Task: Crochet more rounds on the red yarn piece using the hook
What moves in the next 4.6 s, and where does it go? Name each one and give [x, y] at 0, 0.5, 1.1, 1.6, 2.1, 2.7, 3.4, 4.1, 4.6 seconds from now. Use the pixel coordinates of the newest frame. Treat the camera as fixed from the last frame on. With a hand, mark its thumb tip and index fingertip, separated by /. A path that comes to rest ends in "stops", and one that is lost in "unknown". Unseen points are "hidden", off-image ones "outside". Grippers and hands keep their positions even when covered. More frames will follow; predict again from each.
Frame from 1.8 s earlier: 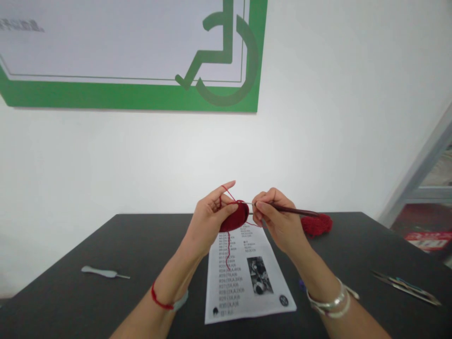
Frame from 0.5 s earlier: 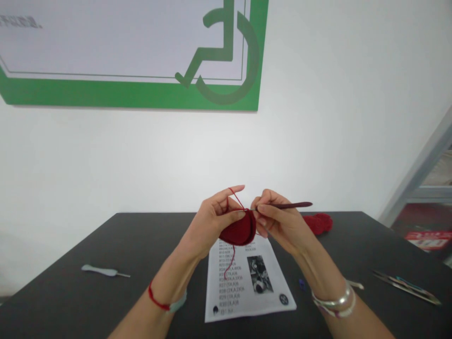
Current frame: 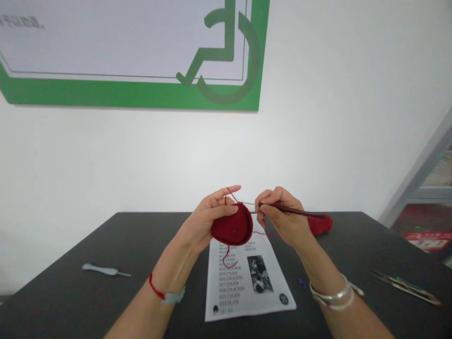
red crocheted piece: [233, 226] [230, 238] [236, 234] [236, 220] [233, 222] [236, 227] [234, 217] [236, 221] [230, 228]
dark red crochet hook: [286, 210] [295, 215] [285, 207] [287, 208] [292, 221] [275, 239] [285, 236] [278, 225] [289, 214]
left hand: [242, 207]/[241, 188] [241, 223]/[248, 201] [246, 219]/[249, 201] [244, 210]/[243, 192] [245, 207]/[241, 191] [250, 211]/[246, 191] [240, 203]/[237, 180] [248, 209]/[242, 182] [240, 209]/[241, 188]
right hand: [258, 209]/[266, 210] [268, 220]/[276, 219] [264, 211]/[272, 213] [262, 206]/[271, 210] [256, 213]/[263, 216] [248, 219]/[250, 228] [254, 214]/[258, 218] [248, 210]/[252, 214] [260, 211]/[266, 211]

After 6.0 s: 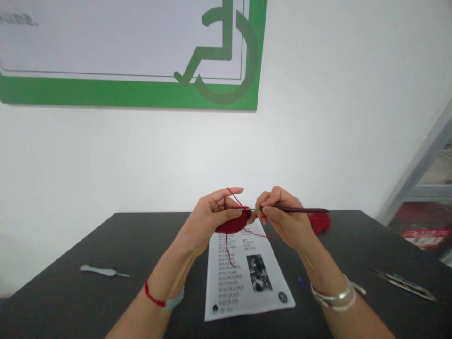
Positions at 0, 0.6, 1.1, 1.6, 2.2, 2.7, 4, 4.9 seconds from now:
dark red crochet hook: [286, 209] [293, 228] [265, 245] [284, 234] [278, 217] [286, 210] [282, 206] [291, 222]
left hand: [247, 212]/[245, 194] [245, 207]/[241, 191] [247, 206]/[244, 190] [237, 202]/[236, 180] [247, 208]/[238, 180] [240, 210]/[242, 188] [245, 210]/[244, 192] [241, 204]/[240, 190]
right hand: [260, 210]/[268, 212] [257, 214]/[263, 220] [246, 218]/[243, 229] [252, 215]/[256, 218] [249, 209]/[254, 212] [259, 208]/[266, 209] [256, 203]/[261, 206] [257, 211]/[264, 215]

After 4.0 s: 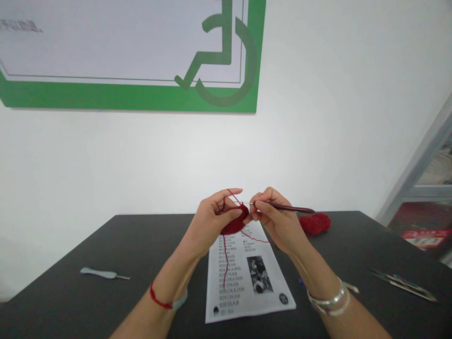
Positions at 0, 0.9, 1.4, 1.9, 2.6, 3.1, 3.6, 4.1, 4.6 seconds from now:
red crocheted piece: [235, 221] [235, 220] [236, 228] [233, 216] [238, 223] [230, 231] [226, 245] [238, 226] [234, 223]
dark red crochet hook: [282, 207] [290, 222] [265, 242] [286, 221] [274, 238] [290, 215] [296, 216] [279, 204] [286, 209]
left hand: [246, 211]/[244, 194] [242, 205]/[240, 192] [248, 211]/[247, 194] [239, 202]/[237, 181] [250, 209]/[242, 183] [240, 213]/[243, 193] [240, 229]/[251, 212] [243, 215]/[246, 200] [245, 211]/[244, 195]
right hand: [256, 204]/[261, 207] [257, 212]/[264, 216] [247, 220]/[243, 230] [255, 211]/[262, 212] [248, 215]/[250, 218] [260, 212]/[266, 212] [268, 226]/[276, 223] [260, 208]/[267, 210] [261, 205]/[268, 209]

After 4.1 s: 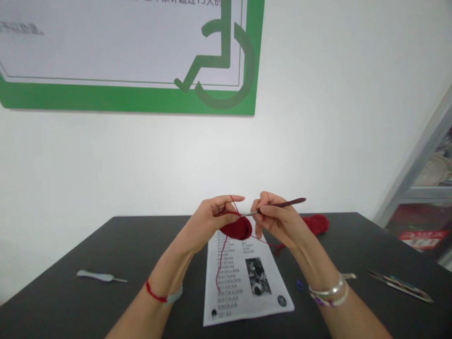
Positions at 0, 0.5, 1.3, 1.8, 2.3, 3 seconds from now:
red crocheted piece: [237, 228] [232, 225] [232, 222] [233, 229] [233, 217] [231, 223]
dark red crochet hook: [277, 206] [284, 211] [275, 242] [268, 246] [278, 207] [293, 226]
left hand: [241, 217]/[245, 202] [244, 212]/[243, 197] [240, 211]/[238, 195] [245, 211]/[243, 193] [240, 204]/[233, 184] [239, 211]/[242, 194]
right hand: [258, 210]/[265, 212] [259, 207]/[267, 211] [248, 220]/[249, 227] [245, 221]/[242, 230] [254, 204]/[262, 211] [260, 219]/[265, 224]

